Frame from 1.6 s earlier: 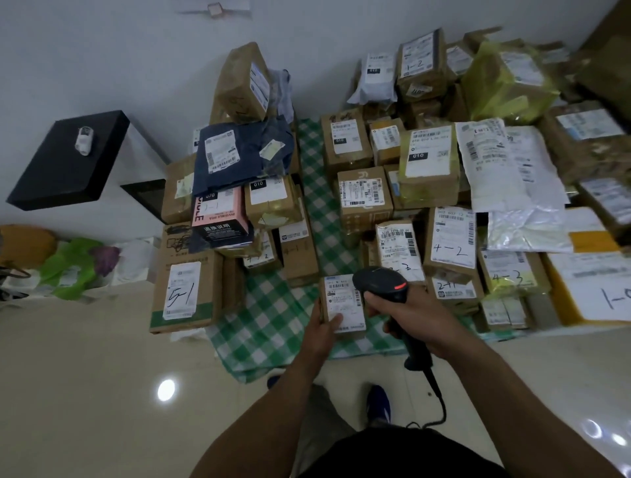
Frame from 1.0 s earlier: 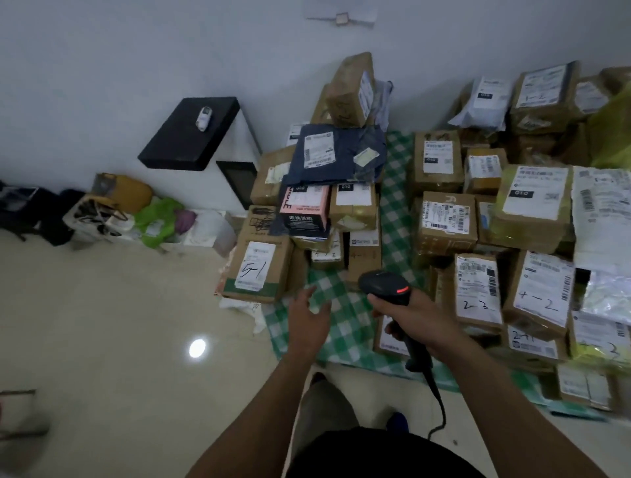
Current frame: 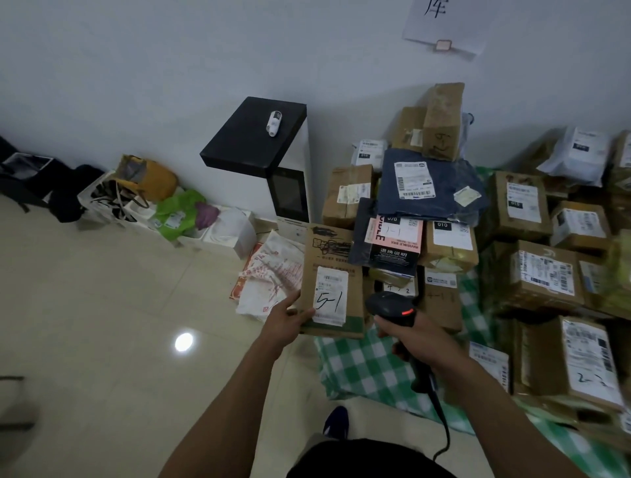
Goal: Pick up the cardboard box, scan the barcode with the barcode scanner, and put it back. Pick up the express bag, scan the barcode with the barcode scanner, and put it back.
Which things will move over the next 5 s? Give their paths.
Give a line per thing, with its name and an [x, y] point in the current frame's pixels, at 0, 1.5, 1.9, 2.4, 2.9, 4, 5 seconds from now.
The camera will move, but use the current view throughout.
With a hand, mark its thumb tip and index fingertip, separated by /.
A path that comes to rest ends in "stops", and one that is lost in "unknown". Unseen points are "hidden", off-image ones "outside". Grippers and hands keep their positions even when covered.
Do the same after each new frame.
black barcode scanner: [394, 311] [410, 277] [480, 247] outside outside [607, 213] [519, 218]
cardboard box marked 5-1: [333, 282] [320, 242] [404, 188] [584, 171] [570, 176] [597, 173] [597, 173]
dark blue express bag: [430, 185] [430, 185] [430, 185] [430, 185] [430, 185] [445, 179] [434, 199]
left hand: [315, 310]/[304, 289] [326, 296]/[294, 266] [394, 251]/[371, 217] [540, 217]/[530, 186] [530, 202]/[522, 190] [471, 196]/[460, 183] [387, 204]/[387, 194]
right hand: [375, 316]/[378, 312] [388, 290]/[385, 281] [454, 252]/[448, 254] [616, 237]/[608, 238] outside/[630, 202] [585, 208]/[575, 212] [500, 218]/[499, 213]

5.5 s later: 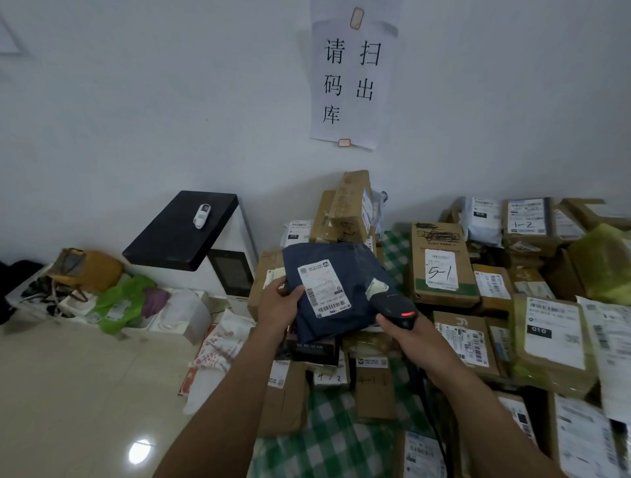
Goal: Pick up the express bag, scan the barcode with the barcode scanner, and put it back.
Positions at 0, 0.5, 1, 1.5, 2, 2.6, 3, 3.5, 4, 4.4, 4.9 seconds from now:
black barcode scanner: [395, 310] [423, 297] [435, 287] [437, 286] [462, 285] [541, 306] [498, 310] [443, 331] [419, 325] [441, 326] [479, 331]
dark blue express bag: [335, 289] [352, 258] [374, 215] [374, 215] [391, 216] [475, 254] [471, 269] stops
taped cardboard box with 010 label: [369, 340] [369, 340] [369, 340] [369, 340] [369, 340] [369, 340] [369, 340] [371, 304] [374, 311] [392, 314] [409, 307]
left hand: [301, 286]/[294, 278] [319, 268]/[307, 245] [341, 226]/[327, 201] [344, 226]/[330, 203] [363, 227]/[352, 201] [442, 252]/[435, 237] [425, 278]/[422, 264] [390, 327]/[366, 296] [387, 343]/[360, 312] [387, 339]/[370, 312] [406, 346]/[382, 295]
right hand: [377, 313]/[382, 306] [403, 301]/[403, 296] [411, 288]/[413, 283] [412, 289]/[416, 282] [438, 286]/[437, 279] [514, 302]/[513, 306] [475, 305]/[471, 312] [423, 331]/[422, 331] [397, 321]/[400, 318] [421, 323]/[426, 312] [457, 331]/[452, 325]

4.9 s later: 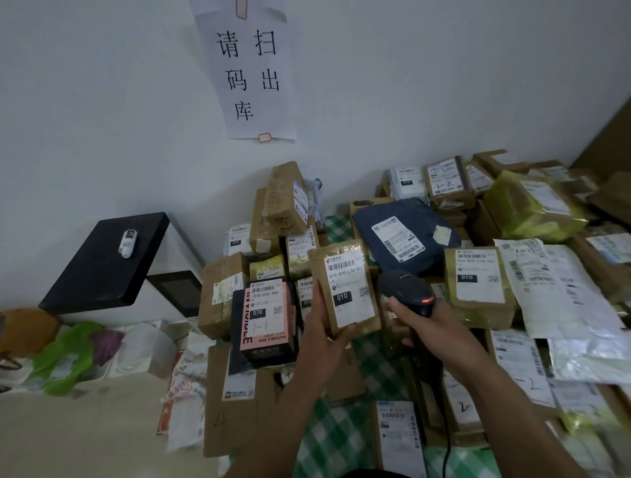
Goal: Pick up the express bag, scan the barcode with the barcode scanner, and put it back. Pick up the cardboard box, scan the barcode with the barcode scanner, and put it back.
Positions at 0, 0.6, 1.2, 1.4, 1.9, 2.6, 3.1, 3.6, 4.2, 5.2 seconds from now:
black barcode scanner: [409, 295] [419, 294] [429, 307] [426, 337] [416, 388] [399, 340] [365, 335] [378, 324] [403, 288] [418, 250]
taped cardboard box with 010 label: [345, 289] [361, 283] [368, 311] [385, 366] [398, 425] [404, 416] stops
pink and black box: [267, 319] [267, 319] [267, 319] [267, 319] [267, 319] [267, 319] [272, 313] [284, 295] [352, 283] [352, 251]
left hand: [354, 326]/[322, 282] [366, 316]/[334, 272] [376, 349]/[347, 302] [386, 411]/[364, 355] [412, 467]/[384, 405] [329, 349]/[317, 333] [293, 330]/[248, 324] [289, 321]/[257, 301] [354, 316]/[321, 274] [359, 278]/[327, 246]
right hand: [390, 300]/[387, 295] [398, 293]/[396, 303] [408, 308]/[404, 313] [405, 338]/[402, 344] [393, 387]/[398, 383] [379, 342]/[384, 332] [345, 342]/[349, 333] [357, 330]/[359, 319] [380, 295]/[381, 290] [395, 254]/[392, 257]

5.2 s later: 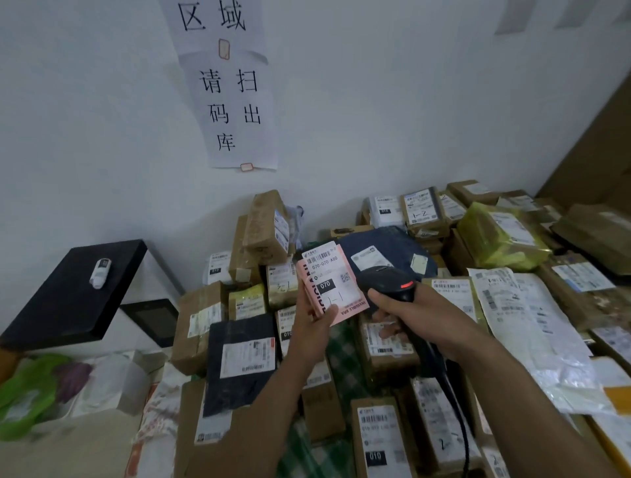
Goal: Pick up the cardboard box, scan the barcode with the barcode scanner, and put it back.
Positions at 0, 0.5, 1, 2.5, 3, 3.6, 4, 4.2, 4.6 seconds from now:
black barcode scanner: [391, 286] [387, 223] [371, 226] [354, 231] [348, 233] [366, 235] [374, 238] [371, 250] [365, 258]
pink and black box: [330, 283] [329, 193] [343, 192] [334, 234] stops
long cardboard box with blue-white label: [268, 227] [268, 227] [268, 227] [270, 223] [286, 220] [321, 233] [308, 229] [297, 230] [295, 235]
left hand: [337, 310]/[306, 278] [332, 216]/[311, 197] [343, 214]/[331, 193] [286, 225]/[258, 212] [281, 235]/[262, 223] [345, 293]/[308, 251] [335, 275]/[289, 244] [325, 269]/[274, 243] [320, 277]/[271, 248]
right hand: [369, 290]/[368, 292] [368, 223]/[368, 230] [356, 224]/[356, 234] [339, 237]/[341, 245] [332, 240]/[336, 250] [353, 242]/[346, 235] [360, 243]/[358, 234] [355, 256]/[354, 255] [348, 267]/[347, 266]

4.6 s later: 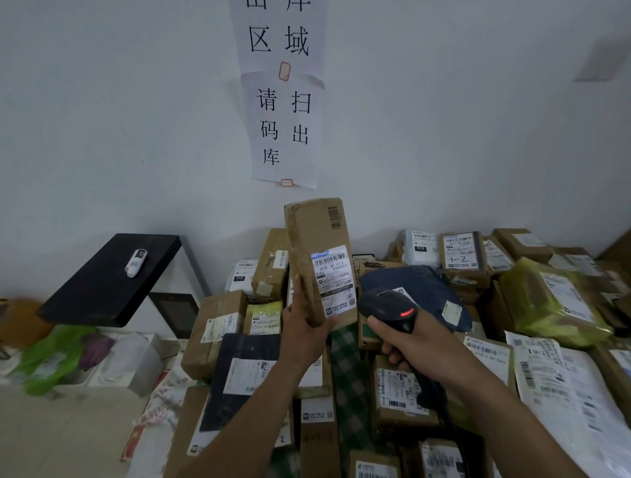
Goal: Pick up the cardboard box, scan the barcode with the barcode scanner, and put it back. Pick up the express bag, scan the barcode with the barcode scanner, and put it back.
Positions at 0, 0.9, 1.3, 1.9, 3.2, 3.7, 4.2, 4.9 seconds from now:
black barcode scanner: [391, 310] [470, 320] [420, 322] [381, 321] [404, 329] [406, 325] [395, 281] [382, 284]
long cardboard box with blue-white label: [321, 263] [422, 289] stops
small cardboard box marked 3-1: [303, 297] [303, 297] [303, 297] [310, 292] [356, 288] [356, 287] [352, 227] [368, 229]
left hand: [340, 313]/[295, 273] [431, 320]/[421, 299] [368, 317]/[363, 310] [326, 315]/[293, 305] [338, 322]/[343, 272] [339, 318]/[343, 272] [367, 261]/[337, 226] [376, 259]/[358, 232]
right hand: [371, 317]/[370, 314] [448, 317]/[447, 314] [401, 322]/[402, 315] [362, 323]/[365, 320] [384, 339]/[391, 318] [386, 336]/[389, 318] [377, 284]/[379, 286] [367, 286]/[371, 289]

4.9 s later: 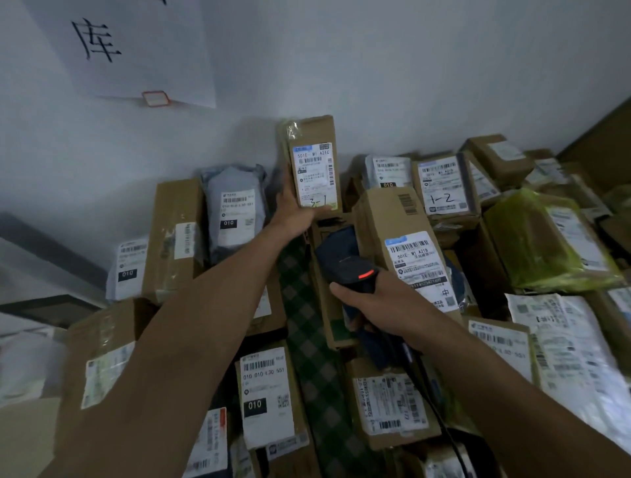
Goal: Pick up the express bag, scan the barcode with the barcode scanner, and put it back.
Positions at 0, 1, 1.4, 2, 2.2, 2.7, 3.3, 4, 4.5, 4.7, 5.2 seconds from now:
black barcode scanner: [355, 275] [353, 283] [353, 283] [342, 291] [344, 288] [382, 308] outside outside outside outside outside
small cardboard box marked 3-1: [314, 168] [330, 197] stops
light grey express bag: [236, 211] [236, 211] [236, 211] [237, 206] [238, 206] [300, 270] outside outside outside outside outside
left hand: [332, 213]/[300, 172] [343, 217]/[333, 216] [317, 211]/[326, 220] [270, 235]/[230, 204] [274, 240]/[213, 209] [335, 326]/[270, 278] outside outside outside outside outside
right hand: [332, 284]/[338, 284] [330, 291]/[335, 284] [328, 292]/[336, 283] [320, 300]/[324, 296] [326, 296]/[330, 293] [358, 319]/[355, 302] outside outside outside outside outside

